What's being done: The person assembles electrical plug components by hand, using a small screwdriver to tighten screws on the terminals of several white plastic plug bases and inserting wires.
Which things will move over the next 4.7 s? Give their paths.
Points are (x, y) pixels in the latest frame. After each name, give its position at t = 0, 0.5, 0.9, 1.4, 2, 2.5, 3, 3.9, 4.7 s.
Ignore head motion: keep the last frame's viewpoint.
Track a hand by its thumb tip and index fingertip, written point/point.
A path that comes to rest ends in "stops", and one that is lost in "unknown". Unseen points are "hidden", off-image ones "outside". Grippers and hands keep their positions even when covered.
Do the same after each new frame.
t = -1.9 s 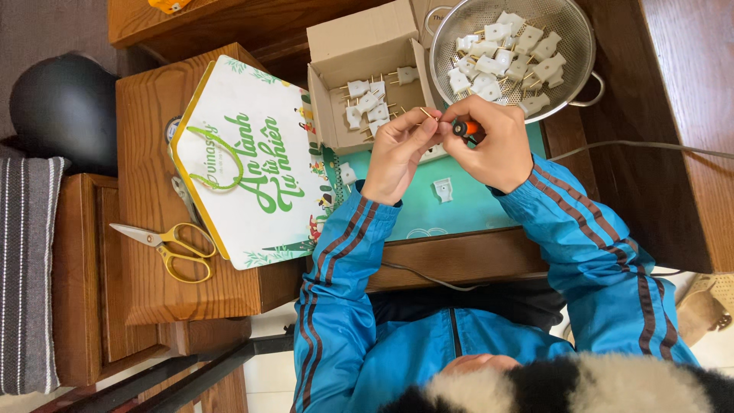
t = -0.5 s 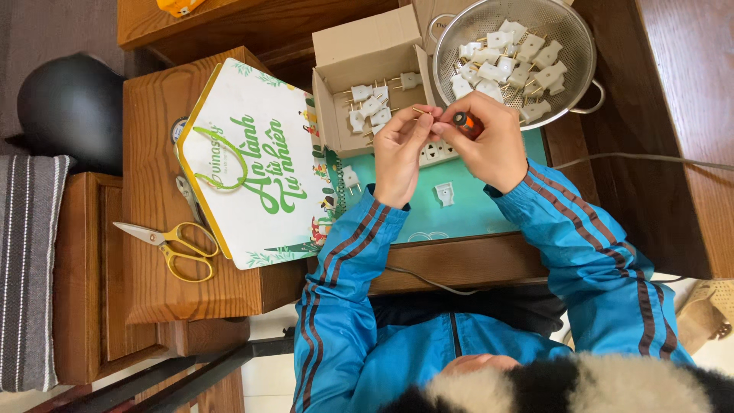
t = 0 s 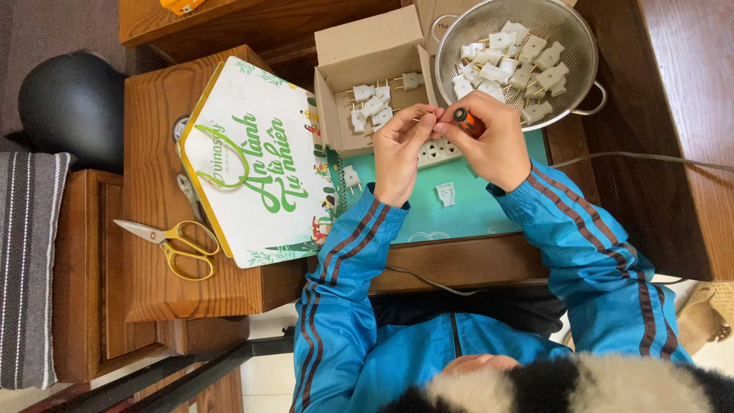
orange screwdriver: (468, 120) (531, 106) (518, 122) (514, 121) (506, 123) (506, 119) (521, 113) (483, 123) (490, 122)
brass plug pin: hidden (403, 110) (410, 123) (412, 119) (411, 115) (410, 115) (406, 111) (417, 112) (421, 113)
left hand: (432, 115)/(434, 106) (415, 114)/(419, 103) (427, 128)/(431, 118) (426, 126)/(430, 116) (423, 123)/(427, 113) (425, 122)/(427, 112) (419, 117)/(423, 108) (431, 117)/(435, 111) (434, 118)/(438, 112)
right hand: (437, 124)/(441, 120) (538, 99)/(513, 78) (533, 122)/(538, 109) (526, 120)/(532, 108) (523, 139)/(518, 112) (519, 106)/(530, 107) (530, 102)/(541, 102) (451, 117)/(452, 113) (457, 111)/(457, 110)

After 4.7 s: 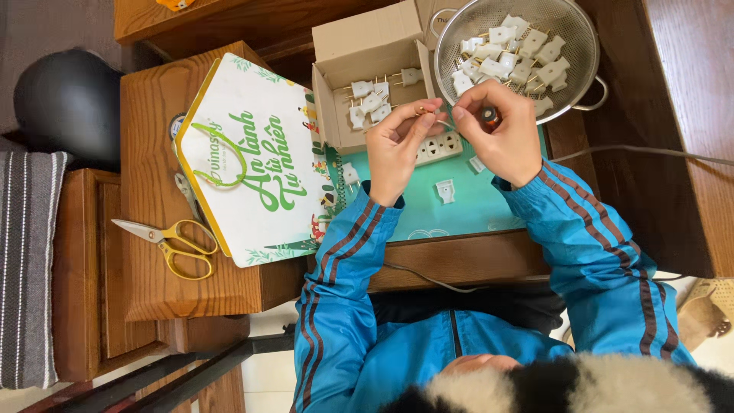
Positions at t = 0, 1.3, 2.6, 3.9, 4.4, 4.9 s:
orange screwdriver: (490, 118) (509, 122) (503, 117) (505, 112) (504, 111) (493, 123)
left hand: (432, 115)/(436, 109) (419, 109)/(424, 103) stops
right hand: (456, 108)/(456, 107) (454, 123)/(461, 131) (449, 117)/(450, 119) (450, 117)/(452, 126) (445, 116)/(447, 118) (443, 115)/(447, 116)

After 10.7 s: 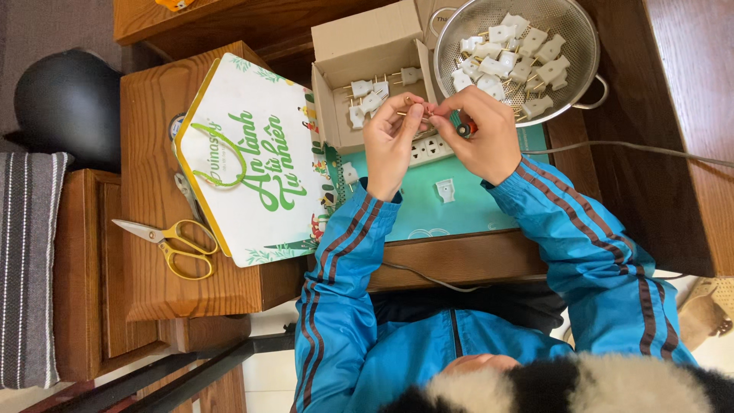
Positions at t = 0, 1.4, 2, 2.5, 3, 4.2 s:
brass plug pin: (403, 114) (431, 108) (433, 110) (398, 112) (400, 96) (417, 102)
left hand: (418, 104)/(421, 98) (430, 112)/(434, 107) (435, 115)/(439, 109) (413, 102)/(417, 96) (408, 105)/(417, 96) (421, 112)/(431, 106)

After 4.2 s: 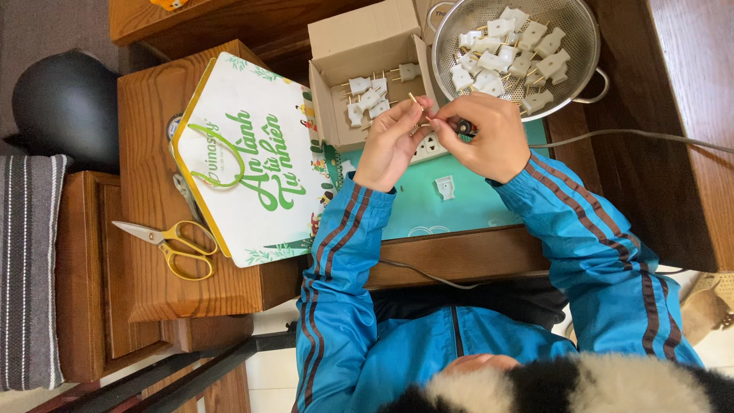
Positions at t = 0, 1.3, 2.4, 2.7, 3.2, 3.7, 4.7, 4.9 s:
orange screwdriver: (466, 127) (465, 128) (467, 123) (466, 121) (460, 124) (484, 112) (474, 119) (487, 117)
brass plug pin: (422, 124) hidden hidden hidden hidden hidden (424, 102) (444, 90)
brass plug pin: (414, 99) (419, 100) (423, 101) (419, 100) (414, 99) (404, 96) (391, 90) (422, 99)
left hand: (418, 108)/(428, 103) (428, 107)/(434, 98) (432, 107)/(437, 101) (427, 106)/(432, 99) (421, 102)/(425, 94) (412, 103)/(416, 93) (399, 96)/(401, 84) (417, 104)/(419, 91)
right hand: (436, 120)/(436, 121) (439, 115)/(438, 111) (438, 108)/(439, 110) (437, 108)/(436, 106) (430, 120)/(439, 114) (459, 97)/(455, 93) (451, 108)/(448, 101) (456, 100)/(456, 97)

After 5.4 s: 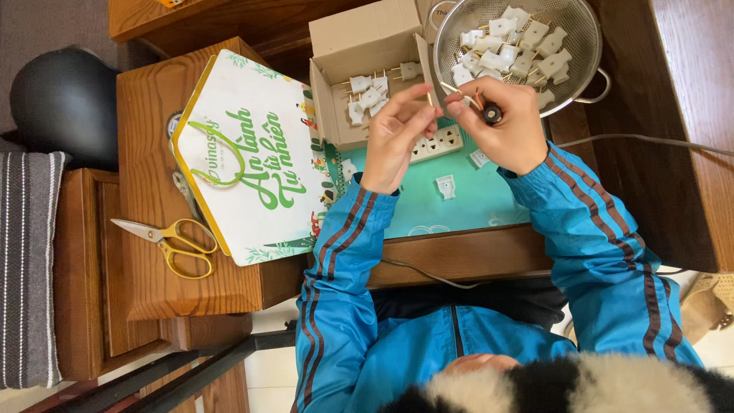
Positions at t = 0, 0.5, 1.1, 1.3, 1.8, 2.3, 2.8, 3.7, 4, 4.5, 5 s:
orange screwdriver: (491, 114) (487, 116) (487, 113) (486, 113) (487, 113) (490, 111) (493, 105) (502, 91) (498, 94) (495, 96) (489, 100)
brass plug pin: (450, 87) (445, 93) (445, 91) (444, 90) (444, 90) (446, 87) (446, 77) (446, 71) (440, 76) (437, 79) (431, 84)
brass plug pin: (430, 100) (438, 110) (441, 112) (440, 111) (439, 111) (437, 107) (428, 103) (433, 106) (431, 105) (428, 108) (440, 118)
left hand: (432, 112)/(432, 87) (439, 120)/(437, 95) (438, 114)/(442, 98) (439, 115)/(441, 98) (438, 115)/(439, 97) (435, 116)/(439, 95) (429, 110)/(429, 85) (434, 112)/(441, 93) (435, 115)/(440, 97) (438, 114)/(440, 95) (455, 126)/(455, 115)
right hand: (451, 102)/(451, 103) (449, 110)/(447, 105) (451, 110)/(445, 105) (449, 110)/(446, 103) (450, 109)/(445, 105) (449, 103)/(447, 105) (458, 93)/(454, 98) (464, 79)/(465, 82) (459, 85)/(463, 86) (456, 87)/(462, 88) (453, 93)/(459, 95)

